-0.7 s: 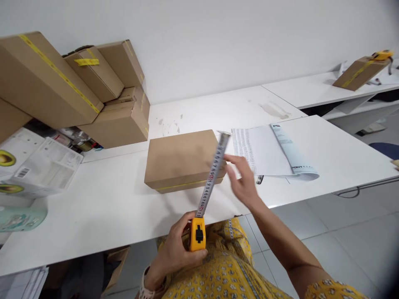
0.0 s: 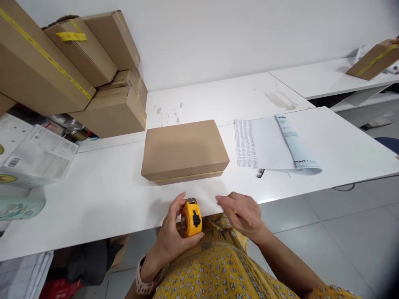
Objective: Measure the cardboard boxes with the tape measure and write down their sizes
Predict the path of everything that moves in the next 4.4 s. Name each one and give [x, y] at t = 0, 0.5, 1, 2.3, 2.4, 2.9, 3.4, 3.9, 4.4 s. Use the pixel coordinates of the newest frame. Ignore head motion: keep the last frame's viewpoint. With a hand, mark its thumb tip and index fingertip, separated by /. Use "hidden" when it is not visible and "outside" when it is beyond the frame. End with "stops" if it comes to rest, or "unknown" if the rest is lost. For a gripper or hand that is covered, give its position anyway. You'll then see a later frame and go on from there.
yellow tape measure: [192, 218] [130, 189] [144, 188] hidden hidden hidden [128, 201] [128, 201] hidden
stapled paper sheets with handwritten numbers: [273, 145] [274, 144] [278, 127] [191, 174] [191, 174] [193, 179] [190, 181] stops
black pen: [261, 173] [261, 173] [261, 173] [265, 157] [270, 141] [219, 110] [198, 119] [198, 106] [198, 106]
left hand: [197, 231]/[182, 195] [143, 186]/[124, 174] [150, 187]/[140, 177] [156, 193]/[165, 184] [153, 192]/[163, 183] [153, 194]/[168, 189] [125, 167]/[147, 159] [182, 129]/[182, 124] [183, 131]/[182, 125]
right hand: [225, 198]/[217, 194] [284, 170]/[277, 159] [303, 137]/[302, 127] [267, 148]/[262, 147] [275, 138]/[270, 134] [205, 88]/[202, 106] [182, 111]/[183, 113] [185, 109]/[188, 122] [184, 118]/[188, 121]

